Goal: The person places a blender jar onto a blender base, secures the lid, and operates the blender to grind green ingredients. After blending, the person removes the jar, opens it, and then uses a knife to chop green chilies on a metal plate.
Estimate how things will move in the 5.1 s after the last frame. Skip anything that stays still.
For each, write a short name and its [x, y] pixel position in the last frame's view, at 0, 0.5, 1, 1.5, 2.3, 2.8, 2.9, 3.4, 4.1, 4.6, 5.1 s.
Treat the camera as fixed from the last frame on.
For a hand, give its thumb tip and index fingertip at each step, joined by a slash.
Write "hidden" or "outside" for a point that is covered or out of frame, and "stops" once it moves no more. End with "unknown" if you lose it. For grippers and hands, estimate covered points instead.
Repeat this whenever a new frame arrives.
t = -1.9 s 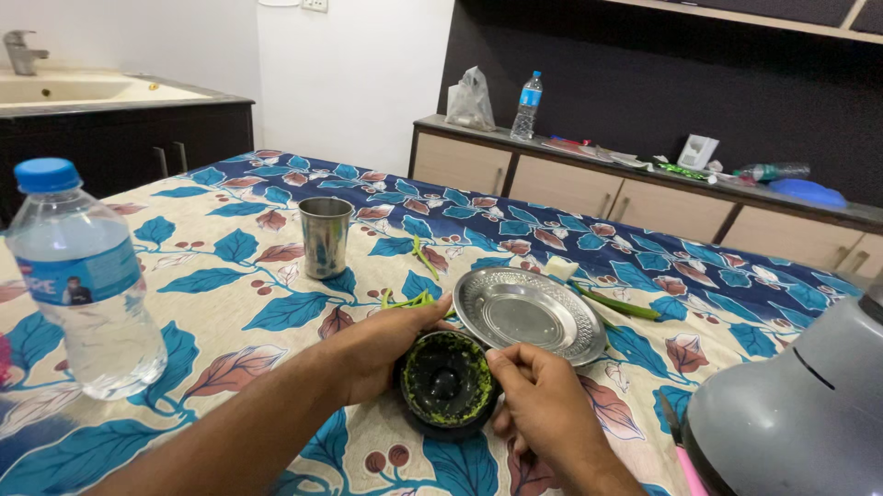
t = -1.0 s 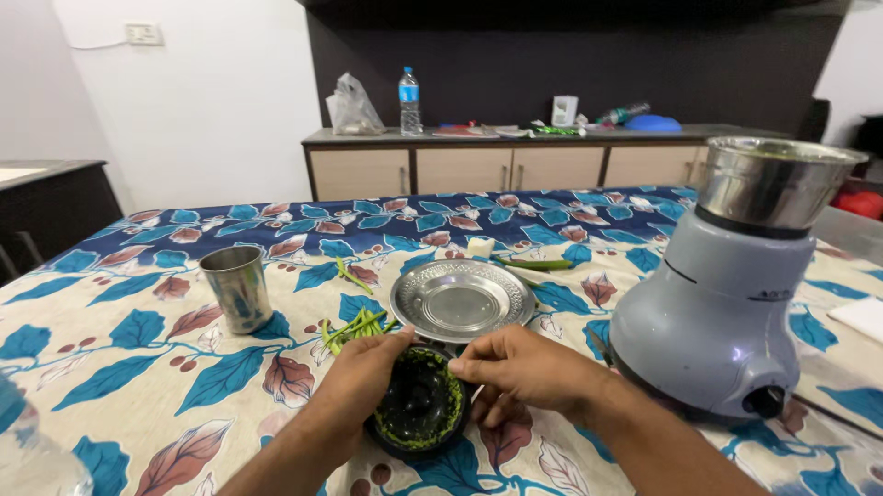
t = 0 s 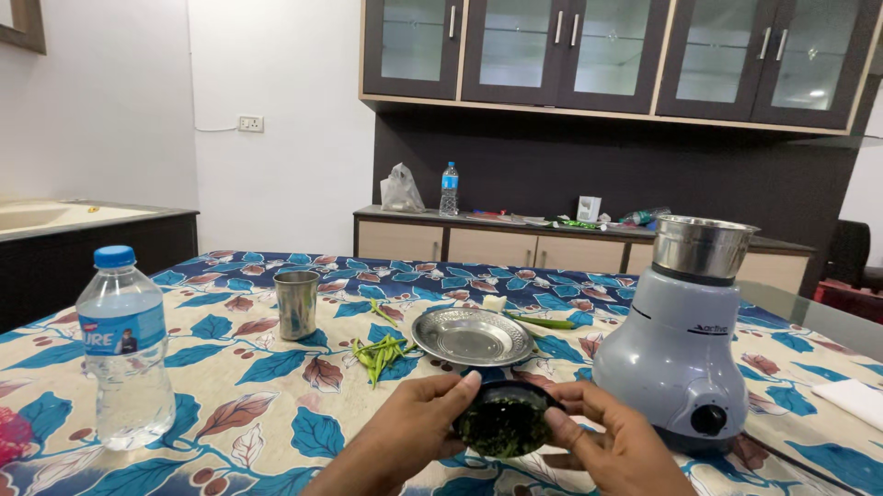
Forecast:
black blender jar lid: [508, 419] [654, 230] [691, 191] [685, 182] [669, 186] [667, 185] [667, 185] [656, 168] [668, 178] [641, 180] [635, 185]
steel blender jar: [700, 249] [700, 249] [700, 249] [700, 249] [700, 249] [700, 249] [700, 249] [676, 212] [680, 223] [645, 222] [635, 220]
grey blender base: [672, 358] [672, 358] [672, 358] [672, 358] [672, 358] [672, 358] [672, 358] [643, 329] [661, 338] [620, 341] [603, 342]
pink-handled knife: [616, 433] [616, 433] [616, 433] [616, 433] [616, 433] [616, 433] [616, 433] [616, 433] [572, 427] [448, 435] [427, 423]
left hand: [474, 375]/[484, 398] [614, 198]/[625, 207] [665, 177]/[669, 166] [653, 180]/[657, 169] [686, 177]/[668, 182] [681, 212]/[590, 181] [692, 281]/[605, 223] [675, 270]/[618, 224] [567, 402]/[536, 384] [453, 415]/[434, 395] [634, 237]/[600, 152]
right hand: [549, 406]/[535, 398] [709, 254]/[692, 216] [743, 208]/[723, 182] [739, 206]/[718, 180] [711, 206]/[699, 183] [682, 299]/[740, 180] [655, 336]/[715, 234] [616, 314]/[642, 269] [624, 300]/[651, 250] [593, 297]/[608, 254] [582, 305]/[600, 267]

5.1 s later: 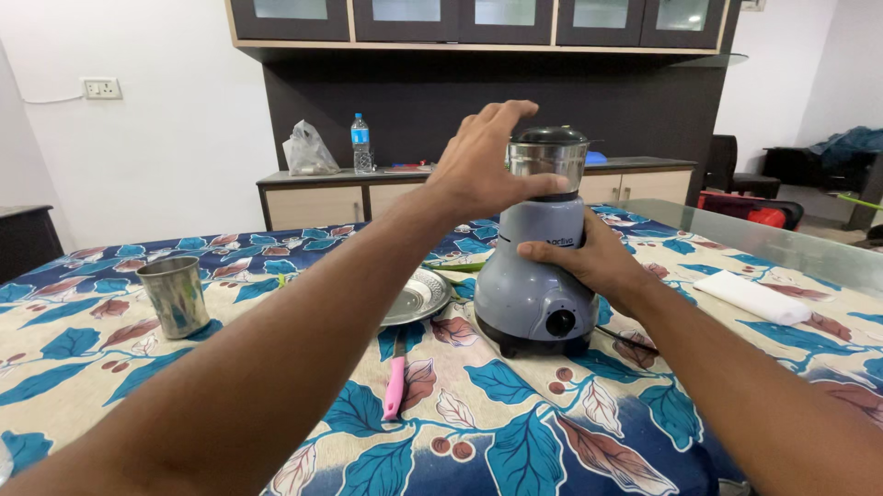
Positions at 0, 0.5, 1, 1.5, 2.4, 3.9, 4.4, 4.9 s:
steel blender jar: [549, 165] [539, 187] stops
left hand: [561, 187]/[529, 114] [580, 201]/[546, 124] [573, 214]/[549, 125] [596, 205]/[558, 131] [595, 206]/[558, 130] [587, 211]/[557, 125] stops
right hand: [525, 254]/[545, 223] [541, 310]/[563, 333] [551, 324]/[572, 359] [557, 325]/[570, 363] [565, 324]/[554, 360] stops

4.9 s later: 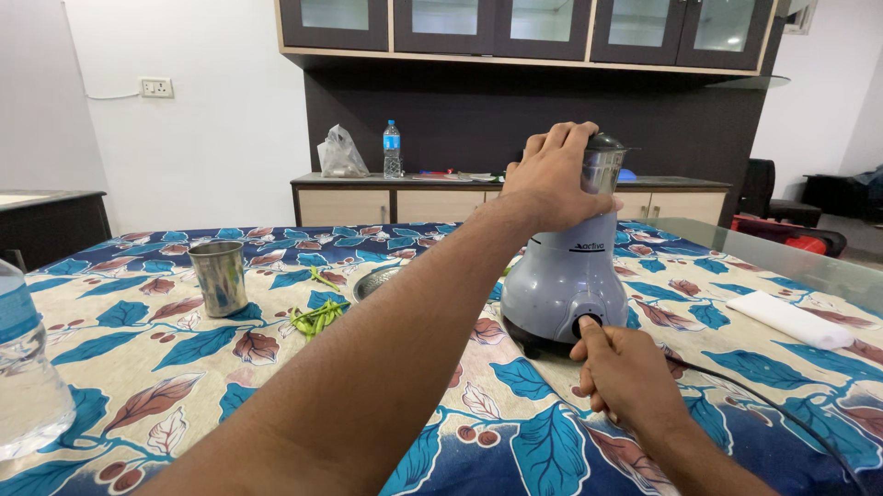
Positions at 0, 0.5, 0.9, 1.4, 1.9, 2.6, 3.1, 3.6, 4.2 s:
left hand: [613, 214]/[590, 129] [617, 187]/[589, 133] [568, 178]/[579, 131] stops
right hand: [589, 324]/[577, 361] [589, 324]/[575, 359] [588, 323]/[576, 360] [587, 320]/[576, 359] [585, 320]/[576, 358] [578, 330]/[598, 348] [577, 328]/[598, 348] [577, 326]/[598, 351] [582, 320]/[601, 356]

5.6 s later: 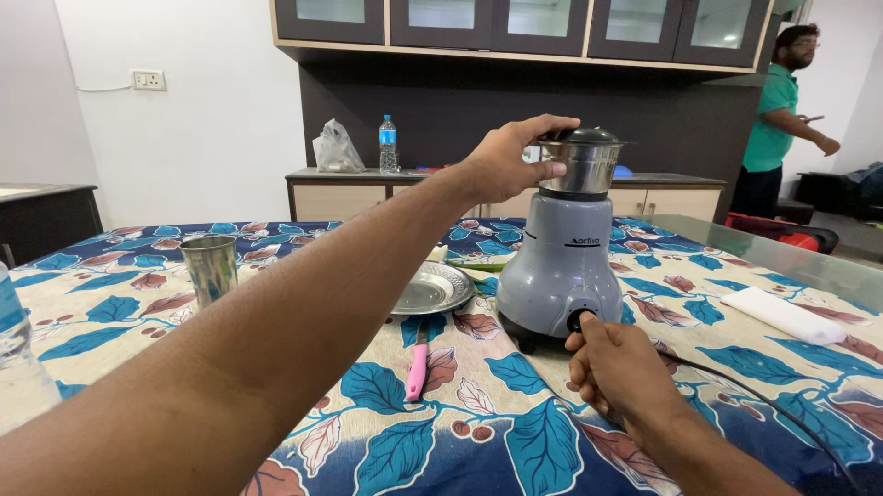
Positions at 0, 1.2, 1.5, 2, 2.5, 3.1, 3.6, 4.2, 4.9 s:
right hand: [586, 315]/[572, 349] [582, 314]/[570, 351] [583, 315]/[570, 351] [583, 315]/[569, 351] [579, 320]/[567, 351] [575, 330]/[595, 348] [575, 331]/[594, 349] [574, 332]/[595, 347] [572, 340]/[595, 352]

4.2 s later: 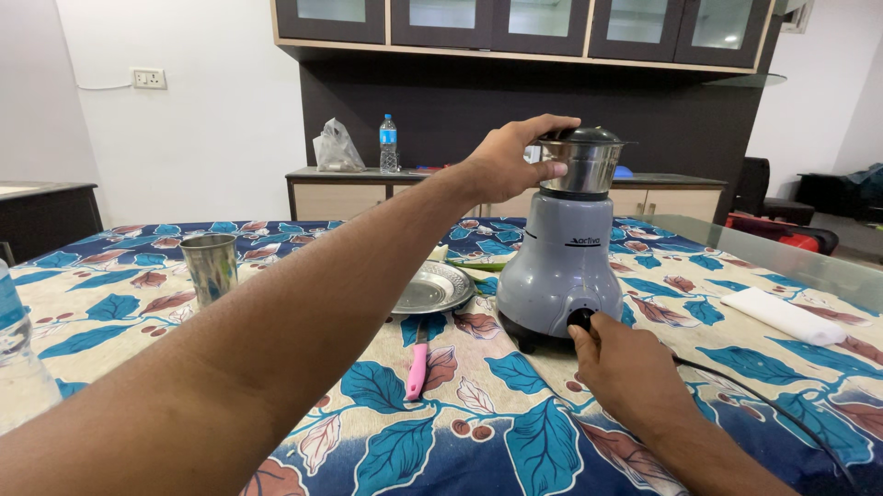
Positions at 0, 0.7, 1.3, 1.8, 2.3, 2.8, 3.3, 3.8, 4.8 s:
black blender jar lid: [584, 136] [584, 136] [584, 136] [593, 133] [618, 137] [617, 136] [618, 136] [619, 137] [590, 88]
steel blender jar: [579, 169] [579, 169] [579, 169] [589, 163] [613, 168] [610, 167] [611, 167] [612, 168] [583, 136]
grey blender base: [560, 274] [560, 274] [560, 274] [578, 268] [598, 273] [598, 272] [599, 272] [600, 272] [588, 274]
left hand: [564, 170]/[574, 125] [565, 170]/[574, 124] [580, 267]/[520, 226] [611, 260]/[549, 239] [634, 267]/[569, 239] [629, 284]/[573, 249] [631, 283]/[578, 249] [630, 283]/[577, 250] [539, 250]/[507, 223]
right hand: [574, 331]/[595, 347] [572, 340]/[595, 352] [609, 219]/[650, 190] [571, 179]/[583, 158] [590, 175]/[599, 162] [583, 174]/[593, 158] [589, 173]/[594, 163] [600, 173]/[594, 172] [571, 129]/[571, 118]

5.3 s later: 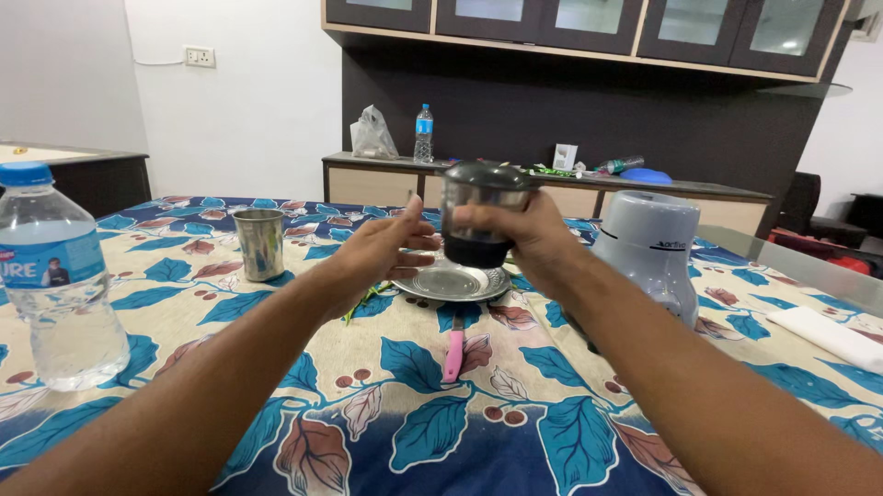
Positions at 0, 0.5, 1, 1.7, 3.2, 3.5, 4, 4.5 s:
black blender jar lid: [488, 175] [406, 279] [406, 287] stops
steel blender jar: [481, 222] [399, 321] [403, 329] [404, 329] [408, 322] [401, 319] stops
pink-handled knife: [455, 344] [455, 344] [457, 357] [543, 355] stops
left hand: [413, 204]/[435, 235] [389, 256]/[405, 280] [390, 267]/[403, 291] [392, 267]/[403, 291] [439, 347]/[388, 292] [424, 354]/[391, 303] [429, 353]/[398, 316] [426, 356]/[395, 321]
right hand: [464, 221]/[463, 192] [379, 326]/[382, 297] [444, 362]/[454, 332] [514, 342]/[521, 316] [438, 333]/[393, 249] [436, 340]/[346, 257] [440, 344]/[354, 278] [443, 334]/[353, 282]

